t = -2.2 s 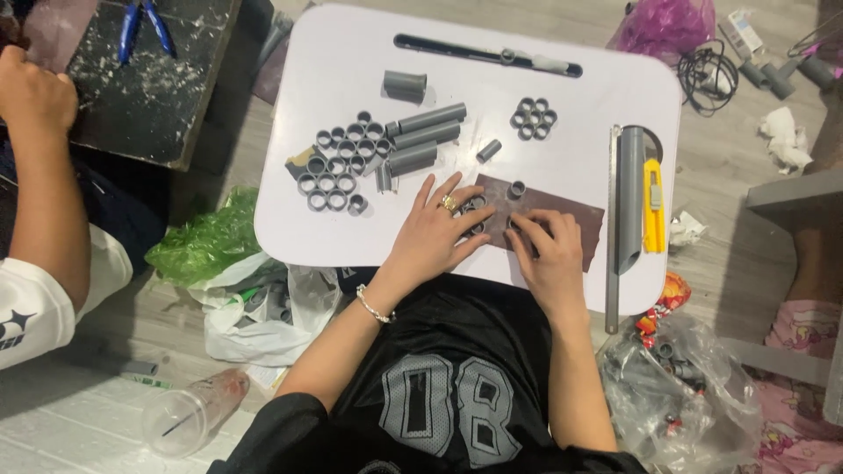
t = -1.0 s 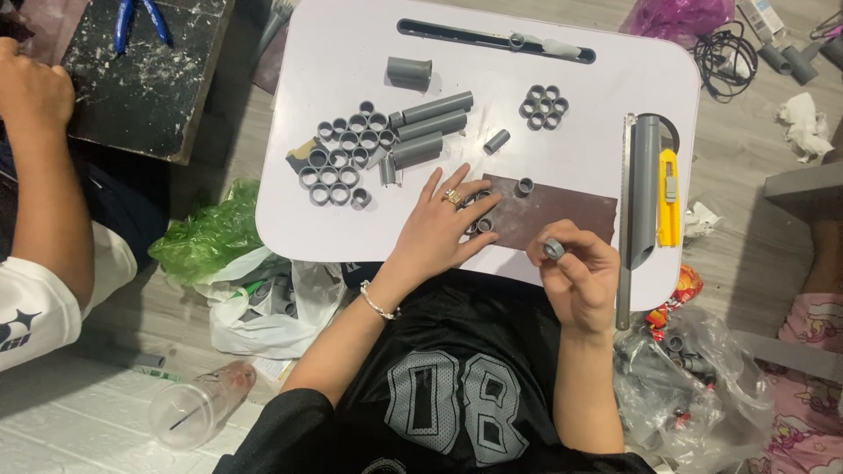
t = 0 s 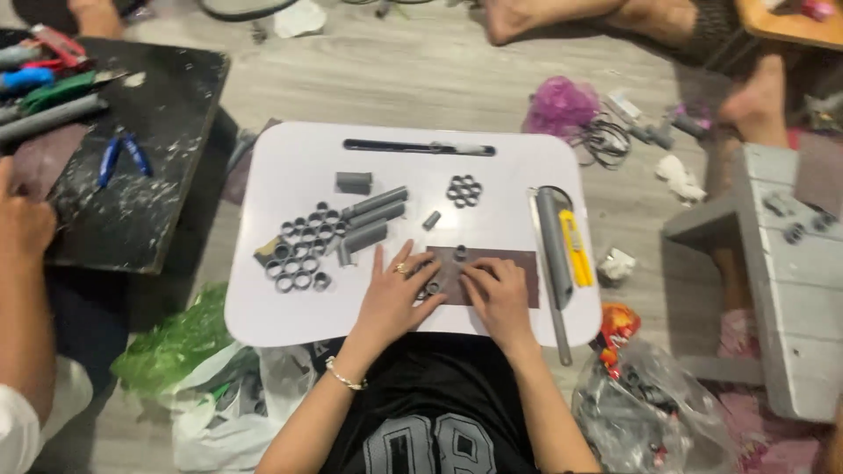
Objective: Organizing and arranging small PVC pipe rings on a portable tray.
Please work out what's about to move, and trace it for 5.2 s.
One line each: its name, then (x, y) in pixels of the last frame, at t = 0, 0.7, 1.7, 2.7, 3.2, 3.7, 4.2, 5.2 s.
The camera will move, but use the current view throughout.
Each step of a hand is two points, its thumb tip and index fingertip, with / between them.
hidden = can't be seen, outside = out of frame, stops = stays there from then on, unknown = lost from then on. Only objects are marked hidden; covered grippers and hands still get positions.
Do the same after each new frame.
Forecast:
right hand: (462, 276)/(463, 273) (474, 281)/(472, 265) (457, 288)/(459, 272) (490, 274)/(483, 251) (478, 281)/(469, 262) (460, 280)/(465, 268) (454, 286)/(454, 274) (464, 283)/(463, 268)

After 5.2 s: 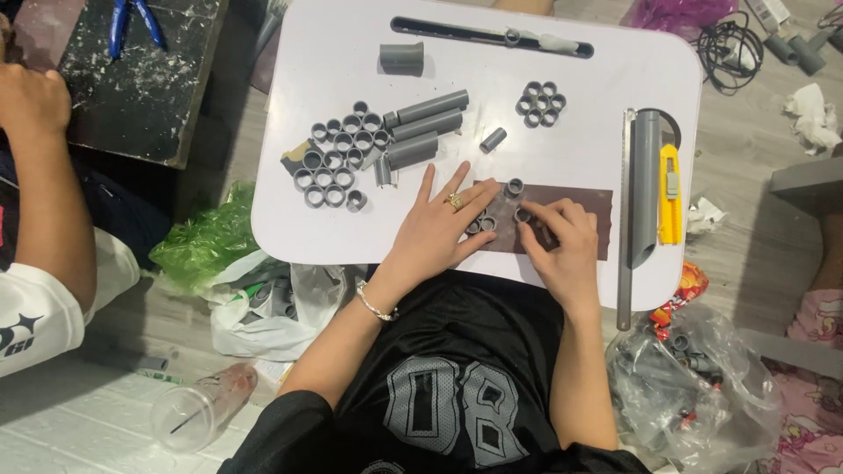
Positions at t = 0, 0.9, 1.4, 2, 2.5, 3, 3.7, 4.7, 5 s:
small gray PVC ring: (523, 215) (516, 230) stops
left hand: (497, 236)/(496, 187) (495, 244)/(498, 191) (463, 259)/(466, 159) (517, 210)/(476, 137) (525, 238)/(461, 139) (534, 372)/(567, 256) (481, 330)/(517, 291) (467, 246)/(471, 220) (478, 243)/(478, 210)
right hand: (517, 222)/(520, 205) (532, 229)/(543, 206) (751, 291)/(796, 220) (485, 219)/(479, 179) (503, 232)/(485, 233) (508, 330)/(517, 341) (462, 325)/(473, 341) (575, 235)/(594, 215) (522, 234)/(528, 223)

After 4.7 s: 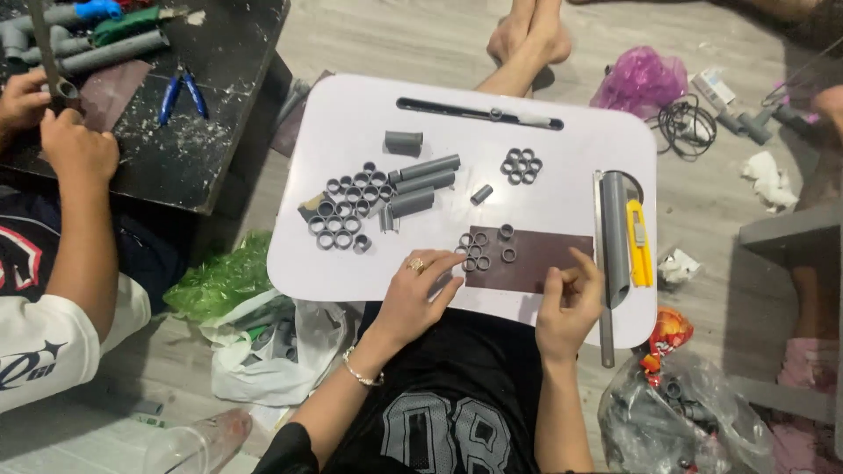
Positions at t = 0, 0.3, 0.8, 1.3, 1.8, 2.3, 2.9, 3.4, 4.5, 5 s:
left hand: (462, 279)/(465, 255) (472, 277)/(471, 248) (475, 277)/(473, 253) (477, 283)/(472, 263) (478, 287)/(471, 265) (475, 286)/(469, 263) (477, 283)/(472, 265) (479, 283)/(474, 250) (482, 285)/(477, 242) (482, 285)/(479, 243)
right hand: (558, 268)/(572, 250) (511, 269)/(516, 259) (496, 264)/(504, 256) (493, 266)/(501, 258) (495, 269)/(501, 252) (493, 269)/(497, 254) (502, 266)/(501, 259) (497, 269)/(496, 264) (518, 270)/(524, 254) (511, 268)/(513, 262)

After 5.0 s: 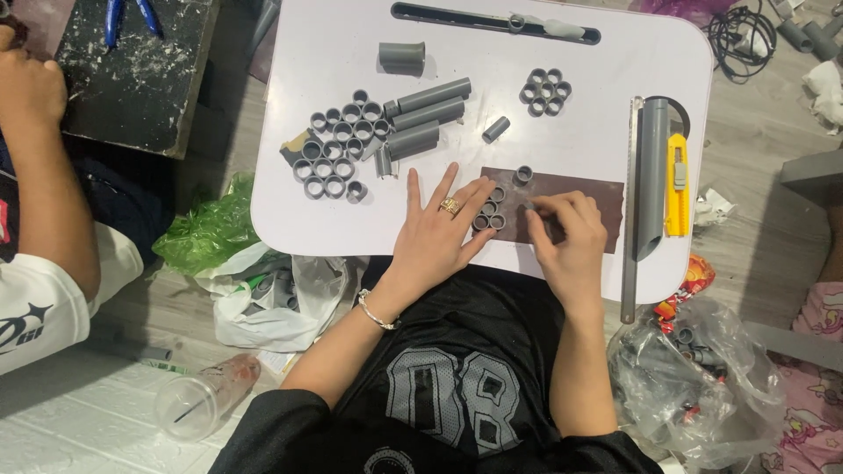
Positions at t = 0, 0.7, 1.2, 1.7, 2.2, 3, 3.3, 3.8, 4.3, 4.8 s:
small gray PVC ring: (531, 207) (538, 226) (534, 223) (548, 245) (528, 207) (530, 211) (524, 217) (523, 207) (517, 213) (513, 202)
right hand: (528, 211)/(531, 204) (536, 235)/(538, 223) (525, 232)/(534, 223) (542, 256)/(543, 245) (524, 211)/(532, 198) (526, 216)/(528, 206) (523, 223)/(523, 212) (523, 211)/(524, 201) (514, 220)/(512, 209) (511, 212)/(509, 200)

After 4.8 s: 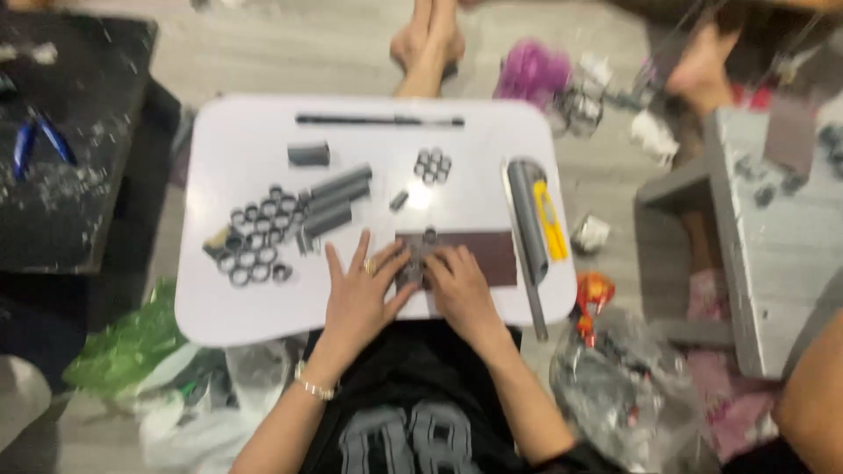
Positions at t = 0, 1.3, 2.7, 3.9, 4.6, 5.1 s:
small gray PVC ring: (427, 261) (426, 265) (459, 253) (427, 256) (437, 266) (445, 266)
right hand: (427, 270)/(423, 260) (427, 276)/(424, 259) (462, 261)/(456, 252) (426, 264)/(425, 256) (436, 270)/(437, 264) (446, 271)/(444, 264)

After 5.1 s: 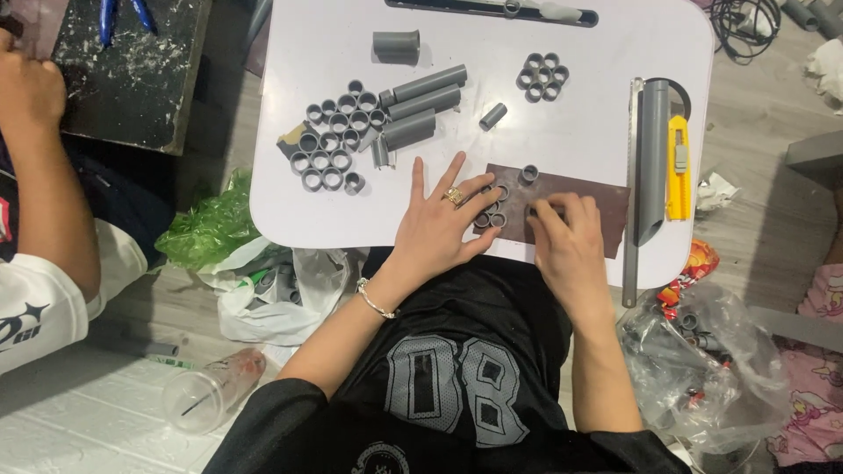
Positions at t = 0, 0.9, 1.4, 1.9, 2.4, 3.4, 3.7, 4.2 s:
right hand: (531, 217)/(531, 208) (521, 224)/(520, 215) (523, 210)/(520, 201) (522, 218)/(526, 206) (512, 209)/(512, 202) (516, 211)/(516, 203) (517, 207)/(520, 198) (525, 214)/(526, 207)

